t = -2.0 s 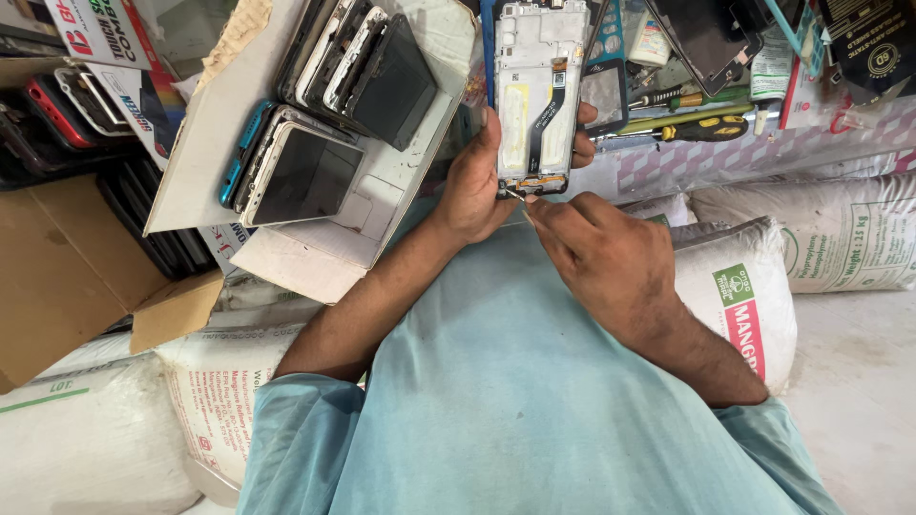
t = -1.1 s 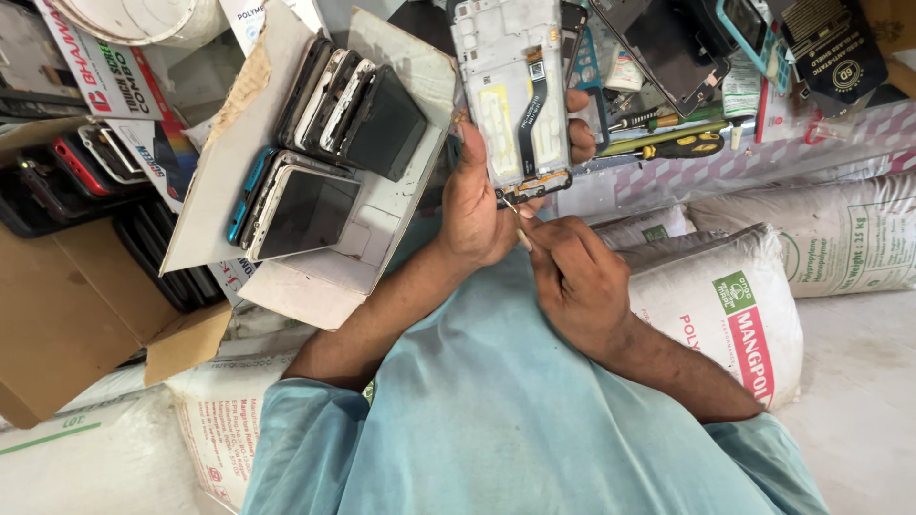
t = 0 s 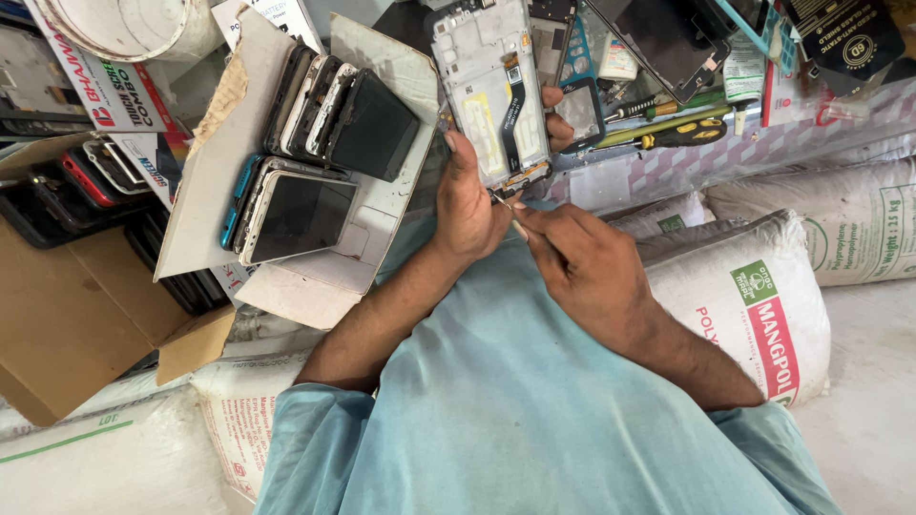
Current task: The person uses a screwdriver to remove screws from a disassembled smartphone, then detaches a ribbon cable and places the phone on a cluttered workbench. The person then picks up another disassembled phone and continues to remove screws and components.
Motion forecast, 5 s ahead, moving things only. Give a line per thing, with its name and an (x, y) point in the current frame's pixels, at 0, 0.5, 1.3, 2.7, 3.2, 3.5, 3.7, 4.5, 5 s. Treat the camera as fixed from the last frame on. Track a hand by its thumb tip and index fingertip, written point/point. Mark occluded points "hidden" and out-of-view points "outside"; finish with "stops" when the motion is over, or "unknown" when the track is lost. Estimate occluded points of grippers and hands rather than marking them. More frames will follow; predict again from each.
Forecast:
small red and black screwdriver: (521, 219) (530, 219) (562, 221) (552, 213) (607, 171) (612, 179) (617, 175) (600, 193) (595, 199)
right hand: (527, 236)/(524, 215) (517, 219)/(521, 206) (528, 219)/(543, 193) (525, 207)/(531, 187) (587, 183)/(581, 188) (598, 198)/(592, 199) (610, 194)/(601, 199) (563, 209)/(570, 203) (560, 208)/(565, 203)

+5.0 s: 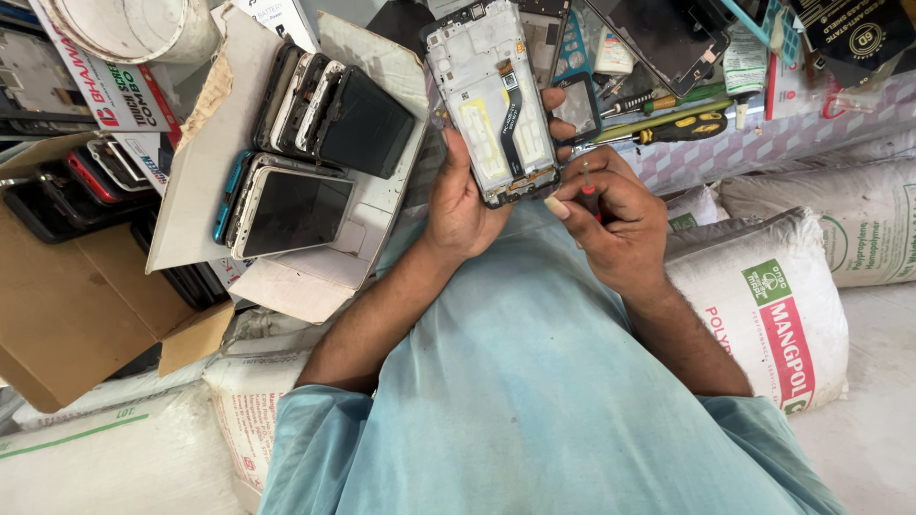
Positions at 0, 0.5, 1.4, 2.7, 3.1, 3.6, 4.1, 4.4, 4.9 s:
disassembled phone frame with black ribbon cable: (494, 103) (513, 114) (490, 141) (536, 86) (532, 133) (471, 152) (467, 148) (457, 143) (469, 142)
small red and black screwdriver: (590, 195) (587, 190) outside (646, 228) (602, 243) (486, 252) (473, 251) (493, 244) (498, 251)
left hand: (441, 130)/(524, 87) (463, 143)/(551, 101) (442, 165)/(514, 121) (482, 120)/(563, 50) (484, 168)/(562, 101) (412, 182)/(510, 143) (402, 164)/(497, 150) (399, 156)/(494, 140) (411, 161)/(503, 139)
right hand: (556, 204)/(560, 199) (554, 202)/(557, 193) outside (615, 233)/(615, 208) (581, 241)/(567, 217) (493, 267)/(482, 245) (464, 255)/(459, 234) (474, 244)/(469, 224) (485, 248)/(478, 229)

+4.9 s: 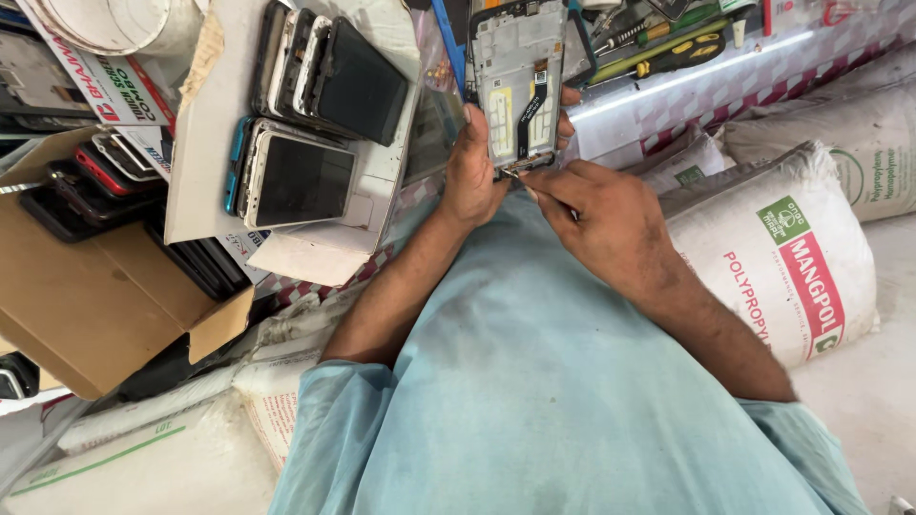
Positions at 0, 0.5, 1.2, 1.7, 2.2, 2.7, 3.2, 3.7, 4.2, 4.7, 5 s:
disassembled phone frame with black ribbon cable: (518, 86) (517, 85) (515, 90) (512, 90) (509, 86) (507, 85) (514, 88) (513, 86) (523, 87) (503, 82) (500, 79)
small red and black screwdriver: (552, 200) (555, 169) (552, 193) (538, 177) (552, 184) (544, 174) (549, 168) (524, 171) (506, 169) (539, 179) (537, 182)
left hand: (462, 110)/(550, 82) (462, 96)/(547, 80) (458, 107)/(550, 87) (455, 108)/(541, 86) (452, 106)/(542, 89) (453, 106)/(537, 80) (460, 106)/(538, 84) (461, 100)/(540, 81) (469, 102)/(545, 83) (447, 100)/(533, 88) (444, 103)/(529, 83)
right hand: (538, 199)/(530, 180) (532, 183)/(524, 163) (537, 197)/(529, 179) (525, 185)/(519, 169) (522, 186)/(521, 170) (530, 182)/(524, 169) (533, 180)/(532, 165) (537, 185)/(523, 168) (551, 177)/(537, 175) (521, 183)/(519, 170) (517, 184)/(509, 166)

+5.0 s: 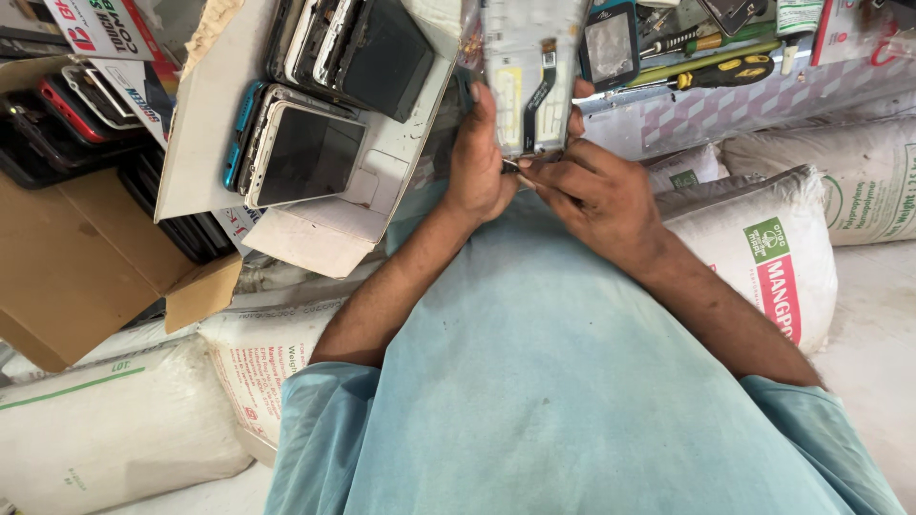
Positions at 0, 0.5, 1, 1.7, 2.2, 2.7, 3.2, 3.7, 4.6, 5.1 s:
disassembled phone frame with black ribbon cable: (531, 72) (530, 80) (536, 80) (533, 75) (543, 82) (537, 79) (544, 82) (540, 79) (531, 90) (523, 93)
small red and black screwdriver: (552, 189) (543, 187) (553, 174) (557, 190) (538, 176) (557, 190) (568, 177) (586, 169) (751, 133) outside
left hand: (466, 89)/(560, 80) (469, 92)/(561, 78) (473, 91)/(558, 75) (469, 84)/(564, 81) (486, 92)/(568, 87) (475, 91)/(566, 84) (484, 91)/(567, 73) (479, 87)/(566, 70) (485, 98)/(558, 71) (473, 109)/(550, 76)
right hand: (530, 188)/(525, 168) (539, 194)/(535, 174) (537, 181)/(530, 163) (532, 185)/(530, 169) (545, 183)/(537, 165) (530, 185)/(528, 166) (544, 189)/(536, 164) (555, 183)/(547, 160) (784, 79)/(754, 34) outside

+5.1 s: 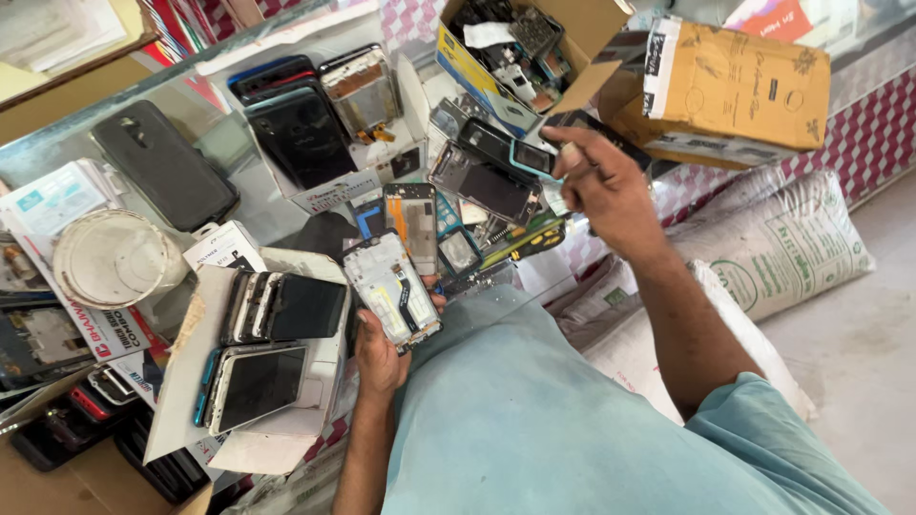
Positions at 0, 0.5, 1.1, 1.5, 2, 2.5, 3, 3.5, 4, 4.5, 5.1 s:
disassembled phone frame with black ribbon cable: (391, 290) (391, 292) (396, 294) (397, 293) (447, 316) (445, 263) (471, 325) (466, 319) (439, 313) (429, 307) (431, 309)
small red and black screwdriver: (568, 182) hidden hidden hidden hidden hidden hidden (510, 320) (438, 280) stops
left hand: (357, 315)/(408, 272) (358, 312)/(411, 273) (359, 314)/(411, 275) (356, 317)/(408, 273) (394, 334)/(441, 311) (425, 360)/(426, 338) (439, 338)/(424, 290) (423, 289)/(428, 268) (424, 290)/(411, 257) stops
right hand: (568, 158)/(548, 138) (559, 69)/(565, 67) (542, 62)/(548, 57) (546, 191)/(544, 175) (470, 291)/(475, 261) (469, 244)/(480, 221) (475, 285)/(467, 254) (515, 312)/(496, 288) (463, 293)/(434, 275) stops

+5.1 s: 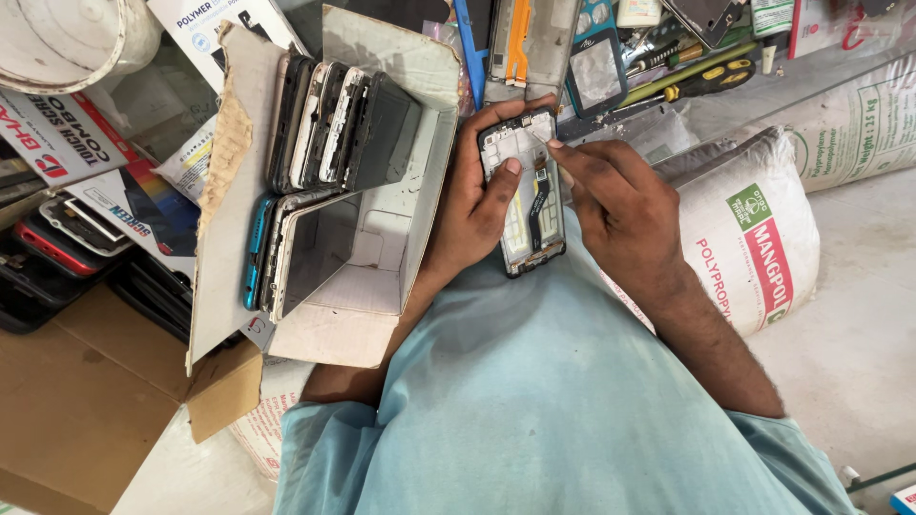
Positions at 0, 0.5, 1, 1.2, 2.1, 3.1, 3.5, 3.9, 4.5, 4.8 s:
small red and black screwdriver: (552, 152) (552, 142) (542, 138) (541, 141) (543, 141) (538, 143) stops

